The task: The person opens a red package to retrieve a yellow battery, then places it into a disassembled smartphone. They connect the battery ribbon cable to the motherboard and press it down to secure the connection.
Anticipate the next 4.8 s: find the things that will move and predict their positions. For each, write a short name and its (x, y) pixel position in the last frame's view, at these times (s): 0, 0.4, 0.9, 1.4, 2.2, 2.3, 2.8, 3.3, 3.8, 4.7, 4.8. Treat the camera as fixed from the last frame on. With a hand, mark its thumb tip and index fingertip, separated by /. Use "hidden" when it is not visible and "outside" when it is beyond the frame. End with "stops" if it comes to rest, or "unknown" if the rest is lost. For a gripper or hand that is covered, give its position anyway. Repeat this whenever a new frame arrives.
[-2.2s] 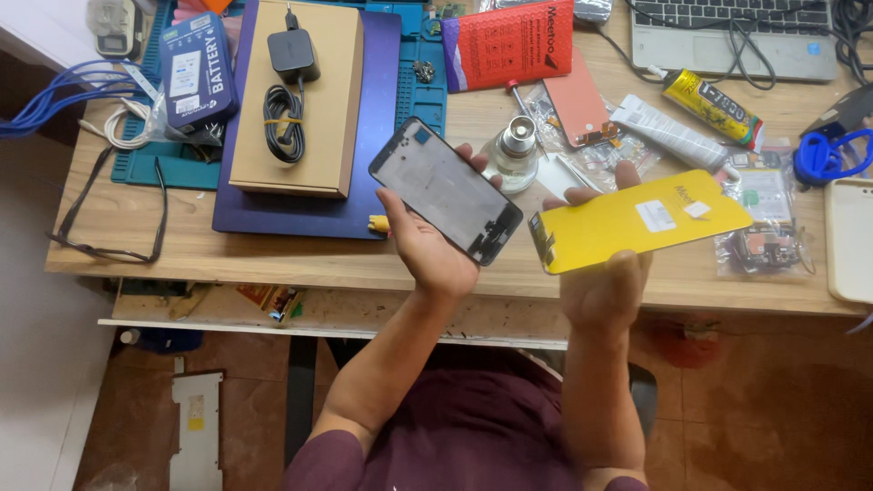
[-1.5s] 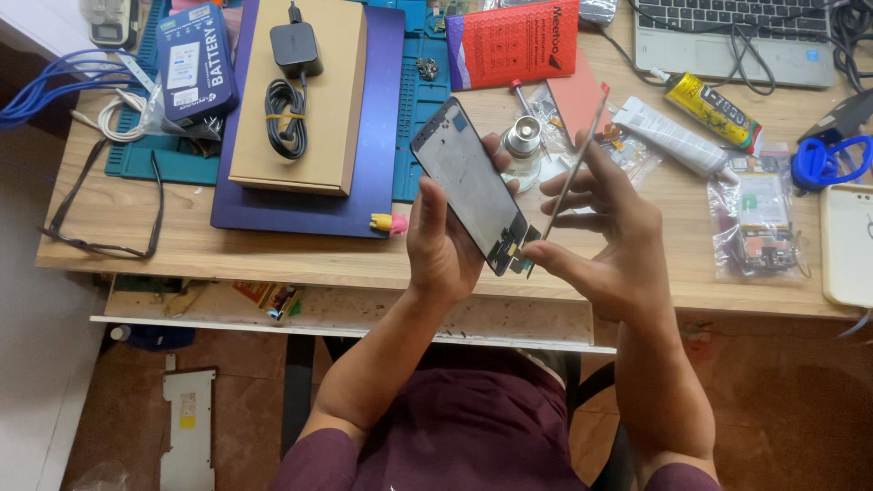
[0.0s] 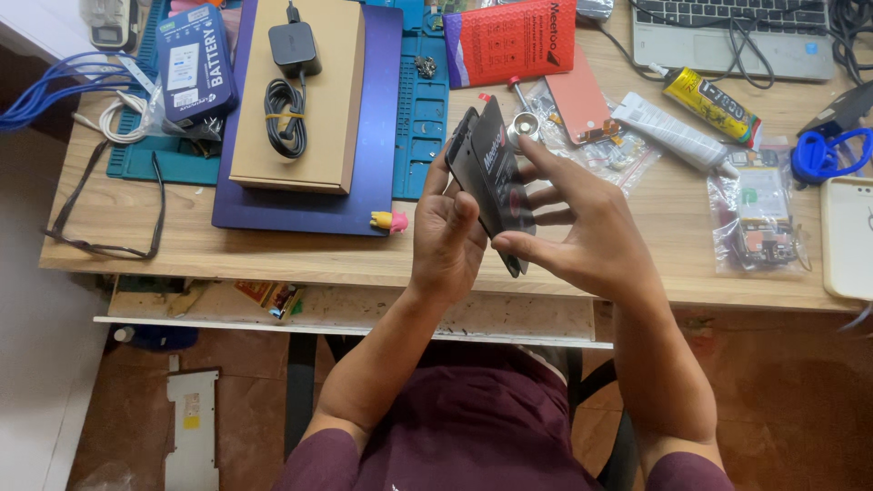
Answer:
disassembled smartphone body: (464, 157) (453, 150) (455, 183) (464, 194) (456, 211) (456, 208) (454, 208) (453, 213) (457, 214) (483, 186) (477, 190)
replacement screen with yellow backing: (491, 184) (484, 187) (485, 198) (491, 207) (466, 199) (466, 198) (462, 197) (465, 203) (470, 205) hidden hidden
left hand: (463, 200)/(467, 131) (462, 195)/(462, 142) (467, 203)/(482, 152) (475, 218)/(479, 150) (425, 167)/(464, 154) (417, 165)/(468, 156) (412, 161)/(471, 156) (421, 168)/(478, 167) (422, 167)/(474, 170) (454, 204)/(422, 159) (456, 208)/(418, 163)
right hand: (496, 243)/(518, 139) (479, 249)/(499, 156) (481, 258)/(492, 172) (484, 261)/(495, 183) (461, 290)/(481, 206) (477, 261)/(504, 206) (495, 247)/(491, 236) (487, 254)/(500, 238) (494, 248)/(500, 231) (555, 227)/(546, 212) (549, 228)/(538, 216)

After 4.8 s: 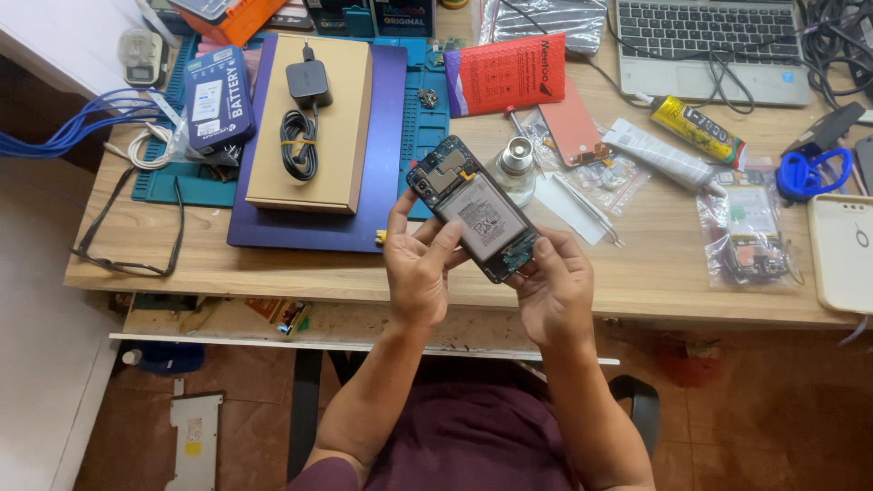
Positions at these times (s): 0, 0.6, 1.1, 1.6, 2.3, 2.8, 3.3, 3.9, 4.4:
disassembled smartphone body: (475, 209) (470, 221) (474, 251) (474, 244) (464, 246) (480, 272) (504, 332) (508, 325) (510, 327)
left hand: (455, 225)/(420, 184) (456, 232)/(418, 206) (372, 238)/(421, 226) (444, 260)/(443, 232) (467, 244)/(456, 227) (379, 234)/(458, 243) (483, 309)/(507, 293) (508, 304)/(516, 297) (509, 307)/(515, 299)
right hand: (542, 243)/(532, 232) (511, 268)/(514, 236) (526, 267)/(525, 227) (519, 277)/(527, 236) (525, 281)/(523, 254) (545, 258)/(540, 234) (529, 276)/(518, 250) (528, 286)/(525, 245) (522, 288)/(518, 247)

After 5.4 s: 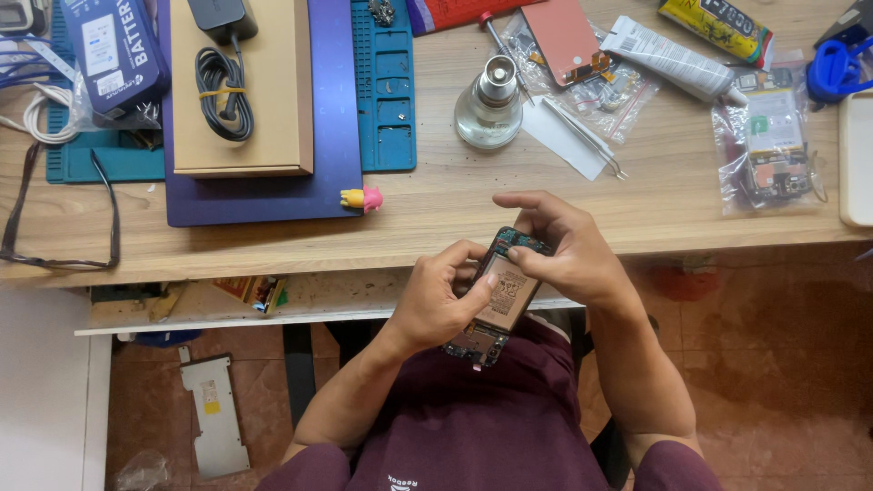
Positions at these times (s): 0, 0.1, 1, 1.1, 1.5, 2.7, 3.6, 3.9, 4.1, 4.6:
disassembled smartphone body: (495, 297) (495, 299) (499, 302) (499, 301) (497, 299) (474, 198) (432, 174) (429, 177) stops
pink phone panel: (566, 40) (566, 40) (566, 40) (566, 40) (566, 40) (566, 40) (552, 6) outside outside outside
left hand: (497, 276)/(504, 265) (498, 277)/(506, 266) (497, 279)/(506, 268) (497, 279)/(505, 266) (493, 279)/(504, 264) (494, 206)/(480, 167) (434, 175)/(434, 151) (432, 178)/(432, 151) stops
right hand: (510, 251)/(497, 196) (511, 253)/(498, 198) (511, 254)/(498, 194) (511, 253)/(498, 192) (511, 248)/(499, 186) (513, 248)/(557, 175) (540, 64)/outside (548, 43)/outside (585, 38)/outside outside

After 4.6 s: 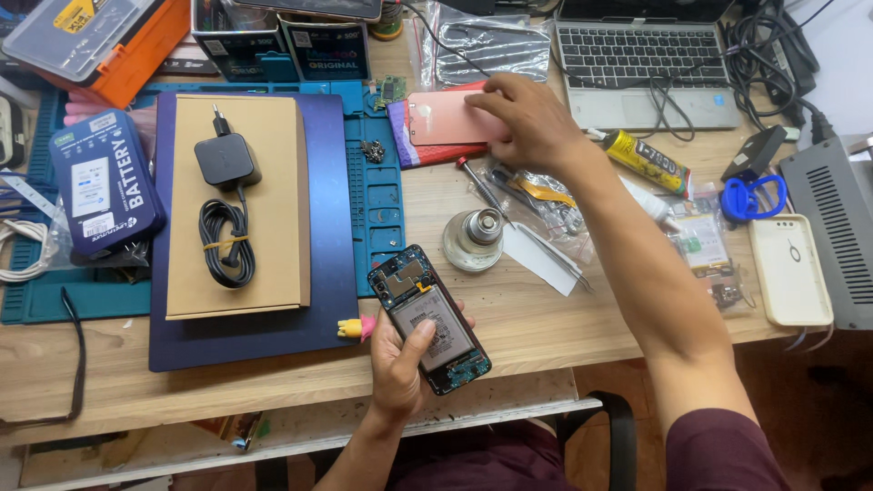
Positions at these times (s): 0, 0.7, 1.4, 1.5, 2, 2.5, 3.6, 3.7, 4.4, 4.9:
disassembled smartphone body: (428, 321) (432, 309) (437, 319) (432, 322) (440, 324) (442, 323) (441, 338) (446, 336) (445, 341) (453, 340)
orange ribbon cable: hidden hidden (558, 172) (571, 179) (505, 319) (470, 332) (463, 348) (464, 349) (461, 359) (466, 361)
left hand: (431, 322)/(427, 292) (435, 317)/(429, 284) (442, 325)/(432, 294) (436, 329)/(422, 295) (448, 330)/(435, 291) (443, 326)/(432, 287) (447, 327)/(440, 296) (448, 329)/(442, 297) (447, 329)/(444, 302) (453, 331)/(452, 309)
right hand: (500, 141)/(469, 101) (539, 195)/(540, 186) (565, 182)/(562, 172) (573, 189)/(569, 178) (497, 319)/(498, 301) (468, 333)/(463, 313) (464, 319)/(474, 264) (462, 320)/(467, 262) (467, 334)/(467, 258) (453, 327)/(443, 257)

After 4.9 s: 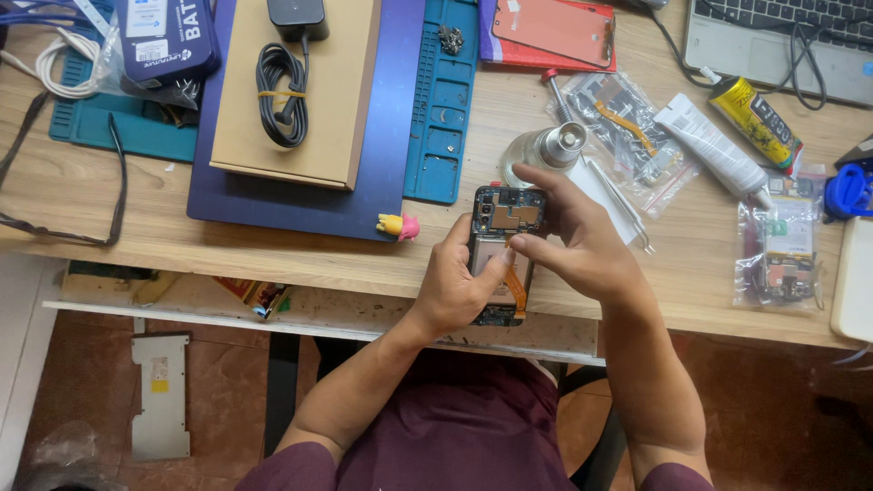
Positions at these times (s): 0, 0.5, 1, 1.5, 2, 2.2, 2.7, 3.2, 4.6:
left hand: (507, 244)/(511, 221) (504, 247)/(510, 227) (503, 245)/(511, 227) (506, 255)/(512, 236) stops
right hand: (507, 242)/(514, 165) (509, 235)/(509, 179) (506, 238)/(506, 181) (512, 242)/(508, 191) stops

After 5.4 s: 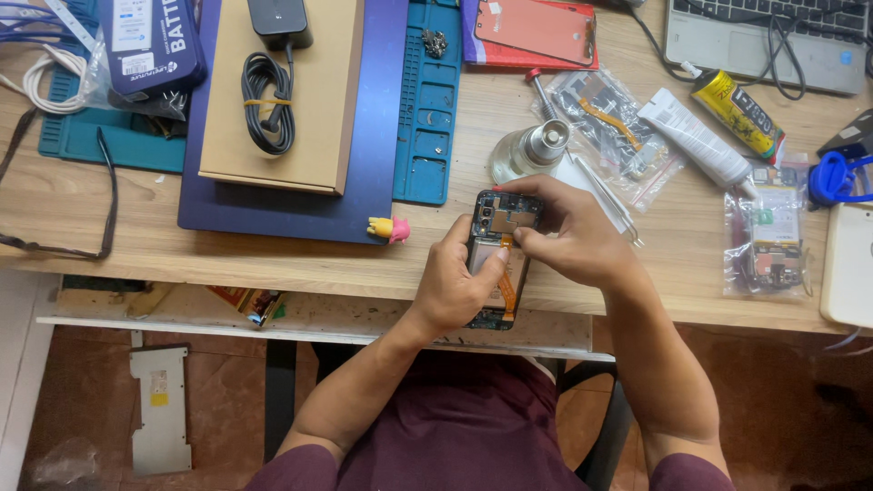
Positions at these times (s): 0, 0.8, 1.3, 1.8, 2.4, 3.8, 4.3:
disassembled smartphone body: (501, 259) (500, 255) (502, 255) (482, 235) (488, 240) (482, 244) (482, 254)
orange ribbon cable: (506, 282) (506, 278) (508, 279) (497, 249) (508, 231) (497, 248) (499, 260)
left hand: (499, 247)/(501, 238) (501, 239)/(506, 228) (502, 238)/(509, 225) (482, 221)/(483, 205) (352, 274)/(436, 216) (426, 251)/(460, 184) (438, 253)/(466, 200)
right hand: (512, 233)/(496, 186) (509, 221)/(501, 177) (518, 226)/(504, 183) (549, 227)/(548, 159) (553, 270)/(575, 202) (628, 188)/(629, 178) (618, 121)/(611, 99)

